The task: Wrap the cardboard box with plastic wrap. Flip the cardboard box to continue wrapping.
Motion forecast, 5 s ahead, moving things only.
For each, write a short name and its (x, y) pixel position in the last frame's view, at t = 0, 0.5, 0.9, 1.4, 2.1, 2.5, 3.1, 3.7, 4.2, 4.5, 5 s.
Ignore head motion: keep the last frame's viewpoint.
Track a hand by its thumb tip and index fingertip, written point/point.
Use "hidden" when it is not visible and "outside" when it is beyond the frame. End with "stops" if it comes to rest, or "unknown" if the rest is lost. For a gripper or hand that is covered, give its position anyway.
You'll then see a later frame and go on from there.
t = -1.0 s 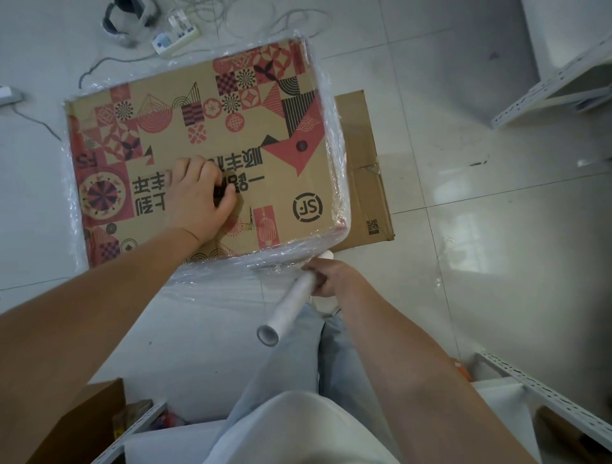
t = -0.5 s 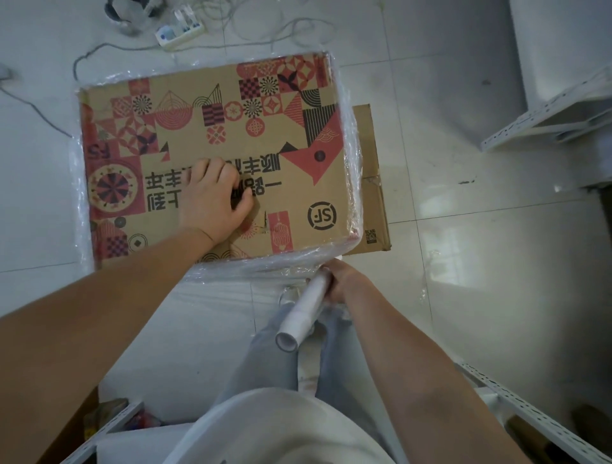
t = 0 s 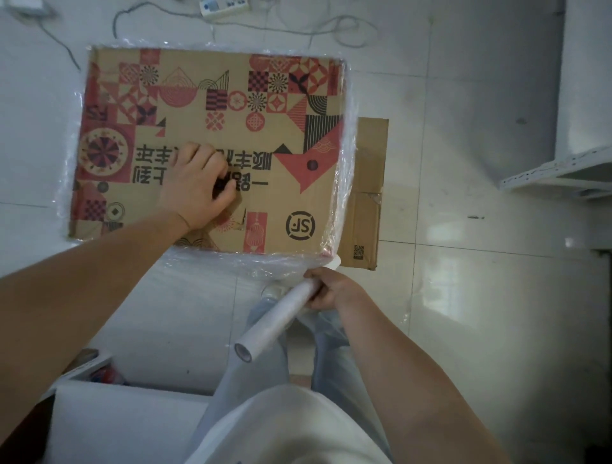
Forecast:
printed cardboard box with red patterns: (208, 153) (211, 154) (213, 155) (211, 158) (204, 160) (211, 162) (211, 162) (216, 165) (209, 176) (209, 169) (201, 178)
roll of plastic wrap: (285, 311) (299, 285) (309, 276) (344, 277) (340, 264) (345, 259) (341, 265) (345, 264) (370, 188) (280, 201) (278, 208)
left hand: (230, 180)/(213, 176) (229, 180)/(211, 173) (229, 181)/(212, 173) (230, 181)/(211, 173) (218, 207)/(215, 188) (144, 273)/(162, 287) (197, 274)/(253, 275) (268, 234)/(281, 249) (283, 241)/(264, 251) (289, 240)/(269, 236) (324, 266)/(333, 255)
right hand: (297, 283)/(302, 283) (315, 269)/(309, 275) (321, 261)/(318, 260) (346, 247)/(338, 249) (349, 240)/(343, 245) (340, 224)/(335, 249) (332, 231)/(327, 246) (329, 234)/(331, 247) (317, 177)/(325, 176) (235, 210)/(239, 201) (236, 209)/(241, 208)

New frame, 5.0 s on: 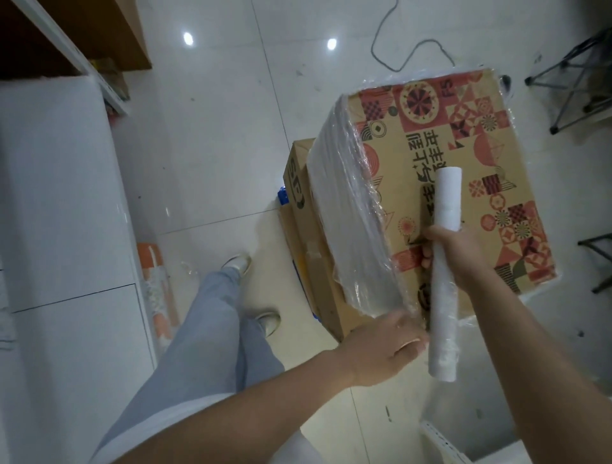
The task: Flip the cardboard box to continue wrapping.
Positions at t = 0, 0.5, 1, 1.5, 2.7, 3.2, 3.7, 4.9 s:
printed cardboard box with red patterns: (435, 196) (435, 196) (427, 195) (435, 198) (424, 196) (422, 197) (433, 195) (439, 198)
roll of plastic wrap: (445, 275) (446, 275) (445, 273) (441, 279) (440, 275) (443, 272) (439, 278) (397, 310)
left hand: (423, 339)/(424, 338) (342, 236)/(358, 247) (351, 243)/(351, 253) (367, 227)/(348, 226) (307, 175)/(302, 194) (336, 250)/(349, 262) (342, 262)/(335, 263) (456, 277)/(464, 242)
right hand: (423, 235)/(427, 240) (422, 238)/(427, 245) (422, 238)/(421, 238) (420, 237)/(422, 237) (419, 239)/(422, 241) (421, 239)/(423, 240) (424, 240)/(425, 242) (412, 296)/(409, 303)

